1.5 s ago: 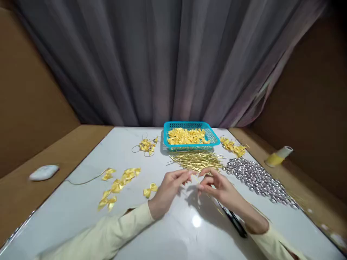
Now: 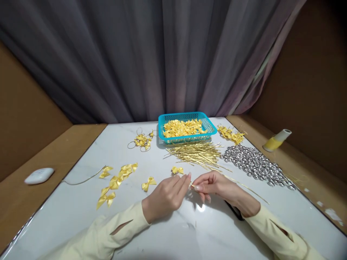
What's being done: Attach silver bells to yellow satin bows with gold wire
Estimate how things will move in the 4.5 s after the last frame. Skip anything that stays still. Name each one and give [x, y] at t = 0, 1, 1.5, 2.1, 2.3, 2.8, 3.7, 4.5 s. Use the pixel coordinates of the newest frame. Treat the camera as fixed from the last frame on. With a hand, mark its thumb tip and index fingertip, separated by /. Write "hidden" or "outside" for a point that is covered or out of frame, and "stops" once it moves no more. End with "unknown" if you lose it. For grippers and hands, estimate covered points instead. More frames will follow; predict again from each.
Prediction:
yellow satin bow: [177, 170] [177, 170] [177, 170] [177, 170] [177, 170] [177, 170] [176, 173] [191, 183]
thin gold cord loop: [191, 186] [191, 185] [191, 186] [191, 186] [190, 187] [192, 197] [191, 188] [189, 192]
left hand: [185, 186]/[191, 178] [183, 186]/[190, 178] [184, 187]/[193, 179] [185, 186]/[192, 180] [186, 190]/[194, 180] [194, 188]/[193, 199] [185, 172]/[187, 177] [190, 181]/[194, 183]
right hand: [196, 188]/[192, 191] [196, 185]/[196, 189] [195, 186]/[192, 189] [195, 186]/[194, 191] [196, 187]/[195, 191] [196, 195]/[194, 200] [195, 190]/[193, 196] [196, 193]/[194, 197]

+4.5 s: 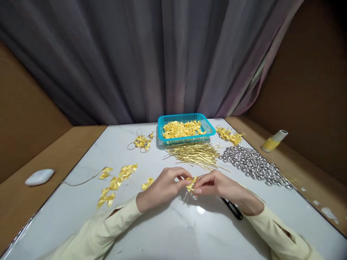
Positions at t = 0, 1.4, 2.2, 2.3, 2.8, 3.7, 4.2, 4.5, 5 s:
yellow satin bow: [191, 183] [195, 183] [198, 173] [198, 175] [198, 175] [200, 176] [200, 174] [200, 176] [201, 178]
thin gold cord loop: [189, 192] hidden hidden hidden hidden [197, 183] hidden hidden hidden
left hand: [190, 181]/[193, 183] [196, 185]/[198, 186] [191, 166]/[188, 160] [196, 168]/[196, 168] [198, 171]/[198, 178] [197, 175]/[200, 179] [201, 179]/[201, 180] [200, 179]/[202, 182] [202, 182]/[203, 184]
right hand: [196, 192]/[193, 197] [199, 186]/[198, 193] [202, 177]/[201, 183] [201, 180]/[200, 184] [201, 178]/[200, 184] [203, 178]/[199, 181] [202, 179]/[200, 184] [203, 181]/[201, 187] [204, 183]/[201, 188]

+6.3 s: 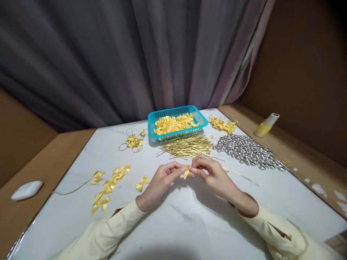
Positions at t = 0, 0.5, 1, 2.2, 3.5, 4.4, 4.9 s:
left hand: [186, 167]/[189, 174] [190, 172]/[191, 174] [193, 170]/[193, 174] [189, 170]/[190, 173] [190, 171]/[191, 174] [190, 171]/[190, 175] [192, 171]/[189, 167]
right hand: [192, 169]/[191, 175] [193, 171]/[196, 177] [196, 171]/[196, 177] [196, 169]/[195, 172] [193, 168]/[196, 174] [192, 170]/[195, 177] [193, 172]/[198, 178]

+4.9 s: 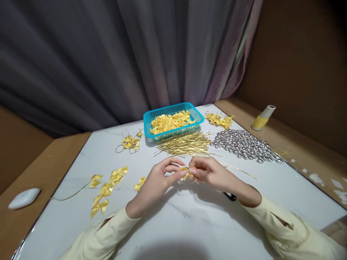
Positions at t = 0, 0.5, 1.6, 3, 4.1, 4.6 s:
left hand: [187, 170]/[184, 167] [187, 167]/[188, 173] [186, 174]/[185, 179] [184, 175]/[183, 179] [187, 166]/[185, 172] [186, 169]/[184, 173]

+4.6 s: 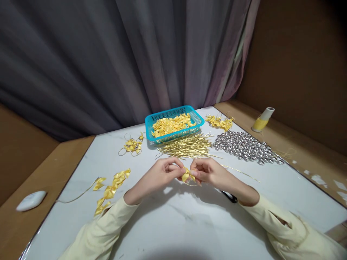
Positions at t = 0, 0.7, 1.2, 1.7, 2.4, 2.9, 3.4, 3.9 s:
yellow satin bow: [188, 176] [187, 179] [187, 179] [187, 180] [187, 179] [184, 163] [178, 160] [182, 165]
thin gold cord loop: [190, 183] hidden hidden hidden hidden [190, 168] [185, 166] hidden
left hand: [187, 170]/[186, 174] [191, 175]/[193, 186] [189, 174]/[192, 186] [190, 175]/[191, 187] [190, 176]/[193, 185] [184, 162]/[186, 169] [178, 160]/[180, 165] [182, 165]/[186, 169]
right hand: [189, 172]/[194, 177] [188, 176]/[194, 180] [188, 173]/[193, 182] [189, 177]/[193, 184] [188, 174]/[193, 182] [196, 164]/[195, 153] [189, 168]/[190, 171] [188, 168]/[185, 168]

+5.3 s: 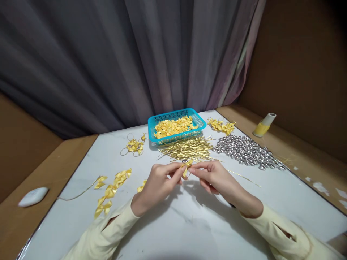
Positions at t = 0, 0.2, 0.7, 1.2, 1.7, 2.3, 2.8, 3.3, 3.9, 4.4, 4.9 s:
yellow satin bow: [187, 168] [187, 168] [183, 165] [183, 167] [186, 170] [188, 173] [188, 175] [185, 167] [188, 173] [186, 168] [185, 165]
thin gold cord loop: hidden hidden [188, 168] [187, 171] [190, 174] [191, 178] [191, 180] [189, 171] [192, 176] [191, 174] [190, 167]
small silver bell: [184, 161] [185, 162] [181, 159] [181, 162] [183, 165] [185, 168] [185, 170] [182, 162] [185, 168] [183, 163] hidden
gold wire twist tie: hidden hidden hidden hidden hidden [205, 165] [207, 166] [193, 182] [195, 169] [190, 176] [188, 174]
left hand: [184, 169]/[190, 173] [185, 171]/[190, 172] [182, 166]/[185, 171] [181, 167]/[182, 179] [183, 170]/[183, 183] [186, 173]/[186, 187] [187, 173]/[188, 185] [183, 167]/[184, 179] [186, 172]/[187, 185] [186, 167]/[187, 178] [185, 164]/[185, 172]
right hand: [190, 169]/[187, 176] [187, 173]/[184, 179] [196, 175]/[202, 179] [200, 164]/[200, 170] [203, 157]/[198, 152] [203, 157]/[198, 152] [203, 157]/[199, 154] [196, 172]/[193, 158] [199, 169]/[192, 163] [198, 172]/[196, 168] [192, 175]/[195, 171]

